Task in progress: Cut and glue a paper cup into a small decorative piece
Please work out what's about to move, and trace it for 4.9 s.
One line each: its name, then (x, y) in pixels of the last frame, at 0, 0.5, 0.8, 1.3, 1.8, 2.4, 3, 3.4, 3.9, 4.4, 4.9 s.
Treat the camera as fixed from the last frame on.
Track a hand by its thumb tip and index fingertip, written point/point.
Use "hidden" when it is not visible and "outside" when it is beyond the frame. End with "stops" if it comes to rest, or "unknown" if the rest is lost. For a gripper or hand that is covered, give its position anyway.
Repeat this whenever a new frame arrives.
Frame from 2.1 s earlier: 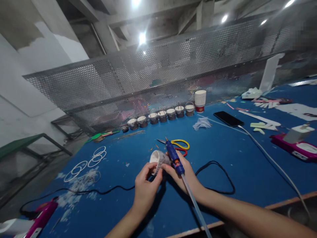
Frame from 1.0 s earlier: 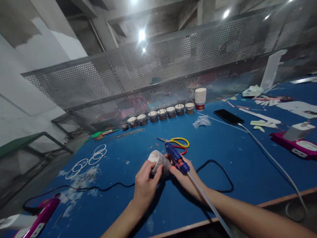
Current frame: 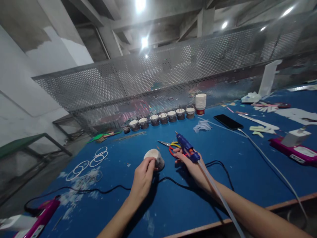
small paper cup wrapped in mesh ribbon: (155, 159) (158, 160) (158, 160) (158, 158) (160, 158) (160, 161) (161, 163) (161, 162) (161, 160) (162, 161) (165, 161)
blue hot glue gun: (188, 149) (195, 154) (193, 157) (188, 163) (183, 169) (184, 173) (182, 178) (181, 177) (182, 177) (181, 181) (181, 183)
left hand: (153, 160)/(157, 161) (131, 162)/(132, 168) (133, 169)/(138, 168) (159, 162)/(161, 164) (158, 161)/(157, 161) (156, 163)/(154, 158) (154, 163)/(155, 165) (154, 167)/(157, 170) (156, 172)/(159, 169) (156, 173)/(159, 174) (154, 167)/(159, 169)
right hand: (175, 153)/(175, 152) (183, 158)/(182, 160) (184, 167)/(184, 165) (183, 171)/(191, 176) (177, 175)/(183, 180) (177, 178)/(183, 182) (177, 182)/(183, 187) (176, 180)/(181, 185) (175, 180)/(179, 185) (175, 184)/(180, 190) (178, 188)/(181, 192)

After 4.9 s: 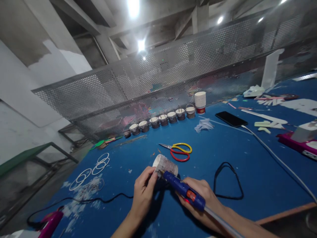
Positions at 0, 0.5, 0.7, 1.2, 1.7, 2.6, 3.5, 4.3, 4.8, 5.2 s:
small paper cup wrapped in mesh ribbon: (165, 167) (165, 164) (165, 164) (163, 164) (160, 167) (158, 166) (159, 162) (162, 171) stops
blue hot glue gun: (184, 190) (183, 191) (184, 191) (189, 194) (190, 191) (192, 176) (190, 169) (181, 171) (179, 188) (181, 188)
left hand: (155, 173)/(161, 175) (158, 172)/(163, 171) (158, 173)/(164, 171) (155, 169)/(160, 174) (156, 170)/(158, 176) (162, 169)/(161, 178) (155, 170)/(161, 164) (156, 169)/(158, 170) (154, 168)/(155, 170) (153, 174)/(154, 165)
right hand: (181, 195)/(184, 200) (181, 195)/(183, 198) (180, 196)/(182, 198) (184, 197)/(188, 203) (183, 193)/(191, 202) (184, 182)/(191, 188) (183, 175)/(190, 184) (173, 177)/(176, 179) (175, 194)/(180, 199) (177, 192)/(180, 198)

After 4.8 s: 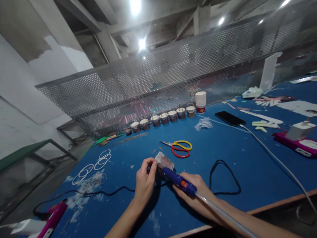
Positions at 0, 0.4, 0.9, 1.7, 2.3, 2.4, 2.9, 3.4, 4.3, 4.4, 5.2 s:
blue hot glue gun: (179, 181) (181, 181) (183, 180) (180, 180) (181, 181) (180, 182) (180, 182) (182, 181) (187, 174) stops
left hand: (156, 162)/(157, 165) (155, 168)/(156, 160) (160, 166)/(156, 163) (158, 167)/(159, 167) (158, 168)/(159, 169) (159, 168)/(159, 169) (159, 169)/(160, 171) (159, 169)/(161, 171) (161, 168)/(160, 171) (162, 170)/(161, 171) (167, 166)/(166, 168)
right hand: (176, 186)/(180, 191) (178, 185)/(181, 190) (178, 183)/(183, 188) (176, 184)/(178, 189) (178, 183)/(180, 190) (178, 184)/(180, 191) (178, 186)/(181, 192) (179, 184)/(183, 190) (181, 177)/(188, 185) (182, 176)/(188, 183) (183, 179)/(190, 185)

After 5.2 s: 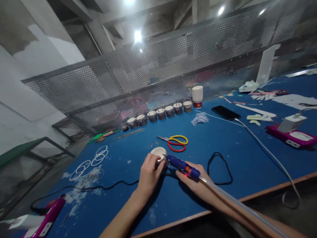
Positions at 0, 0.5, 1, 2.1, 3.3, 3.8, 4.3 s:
blue hot glue gun: (183, 167) (184, 165) (187, 161) (176, 176) (176, 172) stops
left hand: (162, 161)/(162, 162) (153, 161)/(160, 162) (160, 164)/(162, 161) (152, 156)/(154, 157) (154, 159)/(156, 160) stops
right hand: (178, 172)/(184, 178) (178, 170)/(182, 177) (179, 167)/(183, 171) (172, 179)/(175, 185) (173, 175)/(178, 182) stops

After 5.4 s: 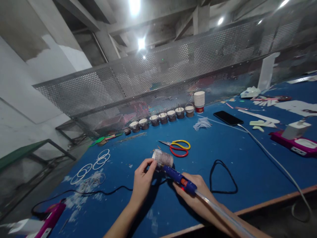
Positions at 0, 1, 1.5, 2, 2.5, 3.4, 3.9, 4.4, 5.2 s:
small paper cup wrapped in mesh ribbon: (162, 159) (160, 162) (162, 164) (163, 167) (163, 164) stops
blue hot glue gun: (180, 180) (174, 159) (175, 162) (180, 163) (193, 169) (188, 174) (187, 174) (187, 177) (185, 181)
left hand: (156, 161)/(158, 164) (161, 167)/(161, 170) (165, 172)/(166, 173) (163, 172)/(163, 172) (165, 173)/(164, 169) (161, 168)/(162, 169) stops
right hand: (176, 183)/(182, 191) (166, 169)/(169, 164) (168, 171)/(170, 164) (174, 171)/(174, 167) (183, 175)/(184, 176) (181, 182)/(185, 186) (181, 182)/(186, 188) unknown

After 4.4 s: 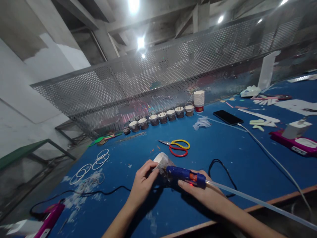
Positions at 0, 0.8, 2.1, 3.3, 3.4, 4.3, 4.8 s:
small paper cup wrapped in mesh ribbon: (163, 164) (164, 164) (160, 165) (161, 165) (161, 165) (163, 159) (169, 156)
blue hot glue gun: (186, 177) (185, 181) (189, 169) (200, 168) (200, 167) (200, 166) (195, 173)
left hand: (159, 168)/(161, 172) (159, 168)/(162, 171) (165, 170)/(164, 169) (161, 170)/(160, 160) (150, 168)/(155, 162) (160, 165)/(160, 163) (162, 161)/(158, 160)

